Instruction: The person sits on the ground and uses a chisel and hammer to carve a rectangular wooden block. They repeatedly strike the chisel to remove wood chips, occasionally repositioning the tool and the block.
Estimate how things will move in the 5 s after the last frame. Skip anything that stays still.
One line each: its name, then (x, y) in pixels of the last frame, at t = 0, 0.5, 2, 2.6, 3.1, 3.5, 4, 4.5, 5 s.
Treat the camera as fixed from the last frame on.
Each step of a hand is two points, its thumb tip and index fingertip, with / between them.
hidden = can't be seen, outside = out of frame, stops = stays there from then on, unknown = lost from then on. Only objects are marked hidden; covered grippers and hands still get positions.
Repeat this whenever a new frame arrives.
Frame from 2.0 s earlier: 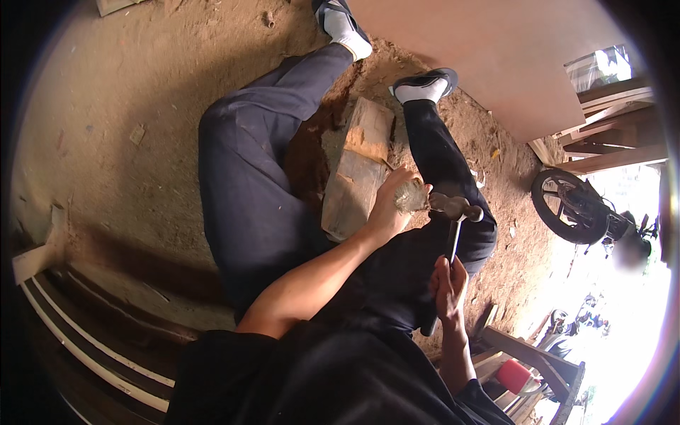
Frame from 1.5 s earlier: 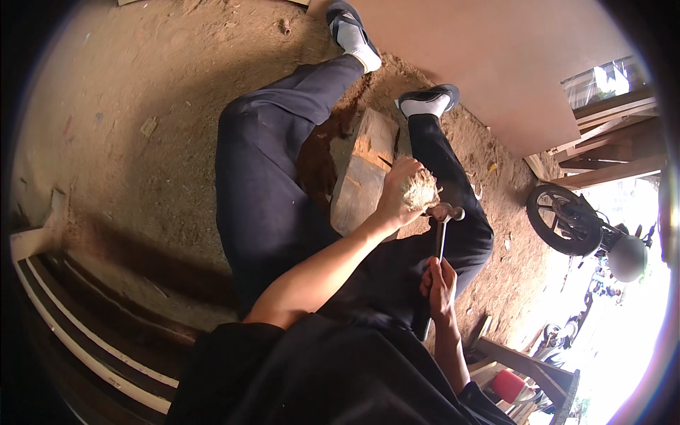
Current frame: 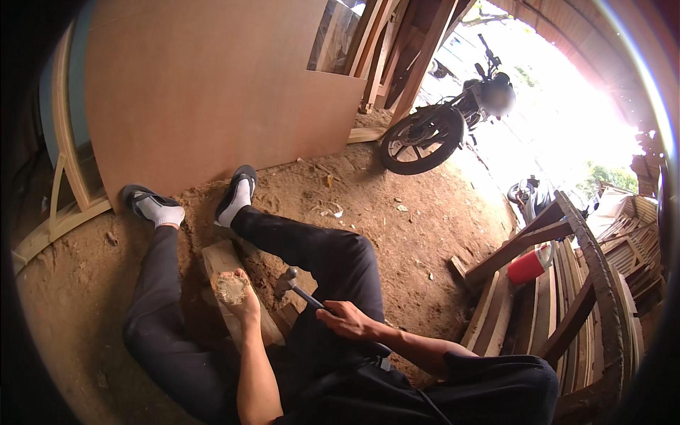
ball-peen hammer: (307, 299) (306, 295) (341, 252) (303, 285) (308, 289) (302, 287) (297, 292) (346, 253) (321, 268)
chisel with frayed wooden handle: (231, 289) (231, 292) (247, 279) (247, 281) (249, 274) (240, 281) (247, 276) stops
left hand: (239, 268)/(238, 273) (240, 268)/(238, 275) (262, 273)/(240, 264) (267, 270)/(241, 263) (266, 266)/(246, 257) (257, 270)/(241, 270) (265, 269)/(245, 262) (268, 267)/(237, 258) (266, 269)/(243, 261)
right hand: (318, 311)/(328, 320) (314, 325)/(301, 315) (332, 301)/(340, 294) (322, 310)/(324, 307) (322, 316)/(328, 317) (321, 314)/(322, 310) (309, 315)/(314, 313) (331, 303)/(335, 294) (330, 312)/(331, 306)

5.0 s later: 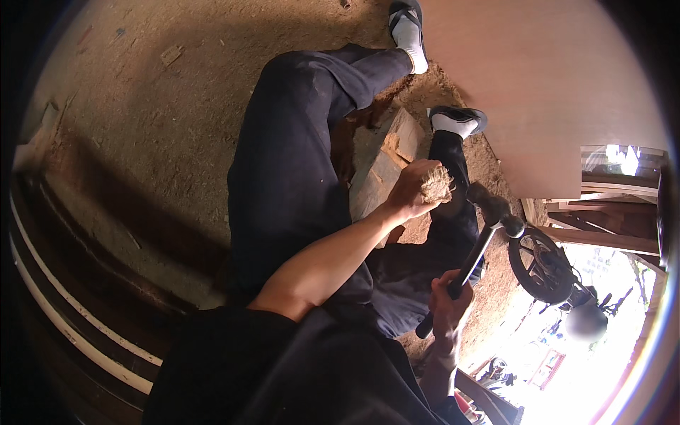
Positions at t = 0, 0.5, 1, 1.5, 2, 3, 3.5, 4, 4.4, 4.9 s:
ball-peen hammer: (475, 257) (535, 312) (470, 256) (506, 258) (460, 241) (441, 247) (462, 266) (441, 254) (424, 262) (441, 289)
chisel with frayed wooden handle: (427, 180) (432, 185) (429, 182) (426, 171) (410, 175) (412, 187) (418, 186) (418, 186) (414, 182) (414, 190)
left hand: (444, 198)/(443, 171) (442, 204)/(446, 167) (440, 198)/(445, 166) (446, 188)/(446, 176) (423, 191)/(422, 163) (425, 189)/(421, 187) (434, 197)/(431, 188) (434, 194)/(428, 189) stops
right hand: (434, 282)/(438, 280) (478, 305)/(489, 303) (433, 283)/(436, 282) (458, 278)/(461, 279) (426, 264)/(428, 262) (435, 272)/(431, 273) (439, 277)/(439, 283) (428, 275)/(427, 278) (413, 285)/(417, 285) (416, 291)/(420, 287)

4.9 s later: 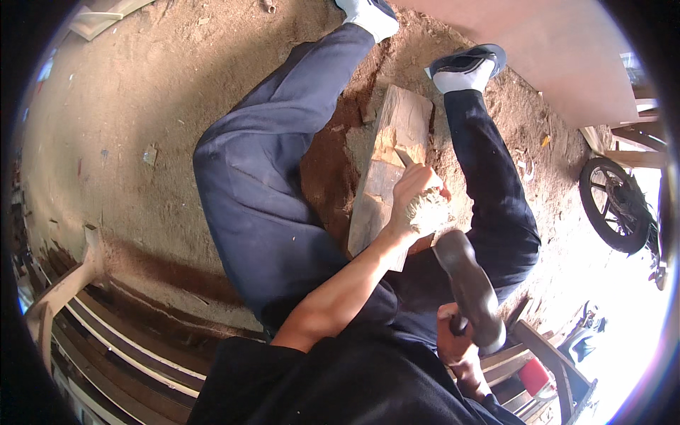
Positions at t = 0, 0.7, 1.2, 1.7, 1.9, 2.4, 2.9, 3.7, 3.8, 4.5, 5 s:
ball-peen hammer: (467, 308) (460, 267) (429, 272) (436, 253) (488, 187) (531, 226) (538, 235) (473, 200) (471, 192) (449, 189) (448, 200)
chisel with frayed wooden handle: (421, 194) (416, 190) (398, 187) (394, 155) (397, 134) (410, 126) (408, 125) (497, 106) (499, 95) (403, 127) (400, 191)
left hand: (448, 198)/(435, 191) (452, 202)/(437, 190) (423, 186)/(418, 190) (417, 143)/(408, 146) (421, 128)/(414, 132) (430, 119)/(421, 129) (428, 116)/(422, 131) (509, 150)/(490, 122) (514, 148)/(493, 116) (429, 145)/(436, 134) (412, 211)/(409, 199)
right hand: (438, 314)/(444, 308) (441, 302)/(438, 304) (422, 310)/(422, 298) (421, 316)/(431, 305) (454, 230)/(464, 229) (515, 230)/(516, 231) (526, 241)/(524, 238) (456, 210)/(455, 207) (456, 208)/(455, 206) (435, 211)/(431, 208) (433, 224)/(432, 226)

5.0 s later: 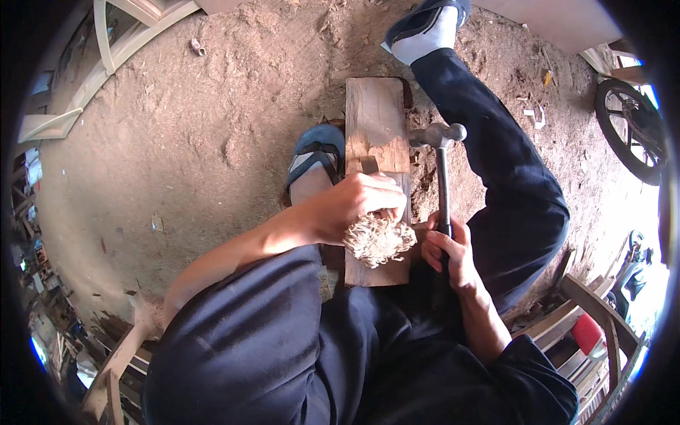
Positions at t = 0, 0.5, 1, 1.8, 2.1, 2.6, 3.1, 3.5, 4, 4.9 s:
ball-peen hammer: (443, 197) (512, 216) (493, 282) (478, 314) (472, 321) (470, 297) (495, 332) (462, 298) (488, 304) (465, 293)
chisel with frayed wooden handle: (376, 212) (392, 207) (406, 194) (402, 201) stops
left hand: (396, 230)/(388, 220) (408, 229)/(410, 215) (427, 204)/(416, 194) (417, 221)/(430, 199) (417, 205)/(419, 207) (414, 202)/(421, 205) (416, 205)/(427, 202) (414, 213)/(421, 210) stops
right hand: (430, 231)/(431, 230) (478, 264)/(472, 269) (467, 296)/(475, 309) (454, 322)/(459, 316) (450, 331)/(464, 328) (454, 313)/(454, 318) (456, 316)/(461, 315) (458, 323)/(469, 320) (466, 317)/(470, 310) (472, 312)/(475, 316)

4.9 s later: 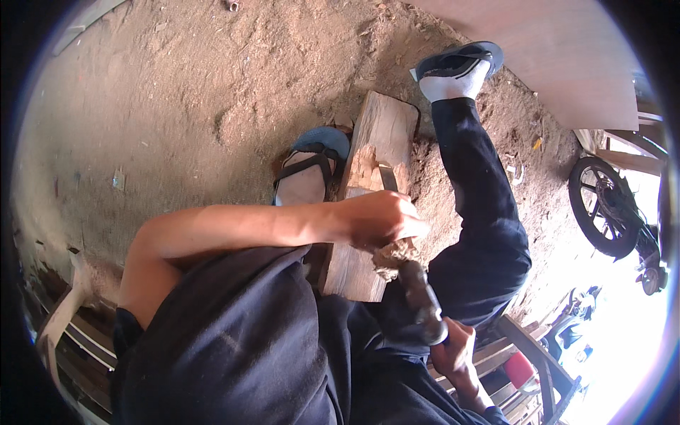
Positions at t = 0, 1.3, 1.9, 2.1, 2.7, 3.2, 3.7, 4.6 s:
ball-peen hammer: (430, 319) (447, 301) (451, 306) (449, 358) (435, 350) (440, 326) (462, 257) (429, 199)
chisel with frayed wooden handle: (395, 225) (385, 236) (384, 235) (383, 235) (378, 226) (385, 229) (382, 225) (386, 160)
left hand: (405, 240)/(411, 238) (387, 250)/(398, 246) (395, 249)/(397, 242) (395, 249)/(403, 243) (388, 242)/(398, 235) (404, 255)/(406, 229) (404, 240)/(400, 225) (409, 173)/(407, 167)
right hand: (436, 337)/(437, 340) (425, 319)/(429, 334) (428, 325)/(427, 337) (425, 347)/(427, 349) (418, 360)/(424, 355) (433, 353)/(421, 349) (422, 292)/(429, 277) (418, 232)/(431, 206)

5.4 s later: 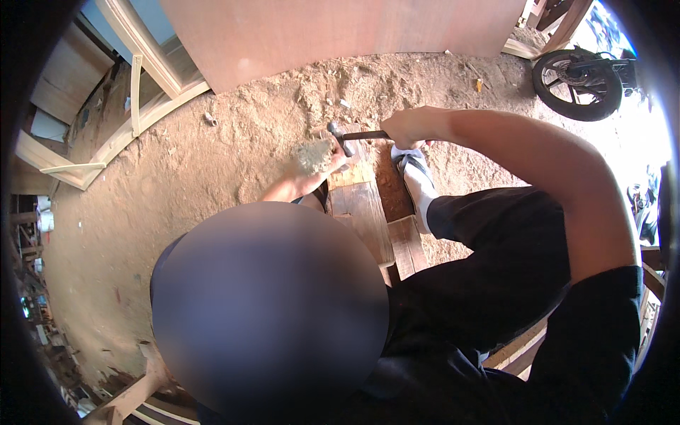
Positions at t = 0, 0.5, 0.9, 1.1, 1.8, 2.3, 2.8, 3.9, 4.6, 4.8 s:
ball-peen hammer: (370, 135) (372, 118) (375, 100) (379, 102) (374, 106) stops
chisel with frayed wooden handle: (317, 159) (326, 138) (369, 172) (358, 174) (365, 166) (365, 171) (361, 171) (359, 170) (361, 164) (353, 159)
left hand: (345, 158)/(342, 158) (355, 149)/(349, 141) (356, 173)/(383, 167) (354, 181)/(372, 169) (349, 167)/(376, 156) (352, 170)/(373, 165) (359, 177)/(366, 174) (356, 168)/(370, 170) (348, 153)/(374, 157) (327, 154)/(367, 155)
right hand: (399, 141)/(401, 141) (384, 125)/(398, 123) (385, 109)/(398, 109) (389, 108)/(400, 110) (386, 112)/(396, 113) (386, 112)/(396, 113) (392, 108)/(391, 111) (385, 115)/(393, 114) stops

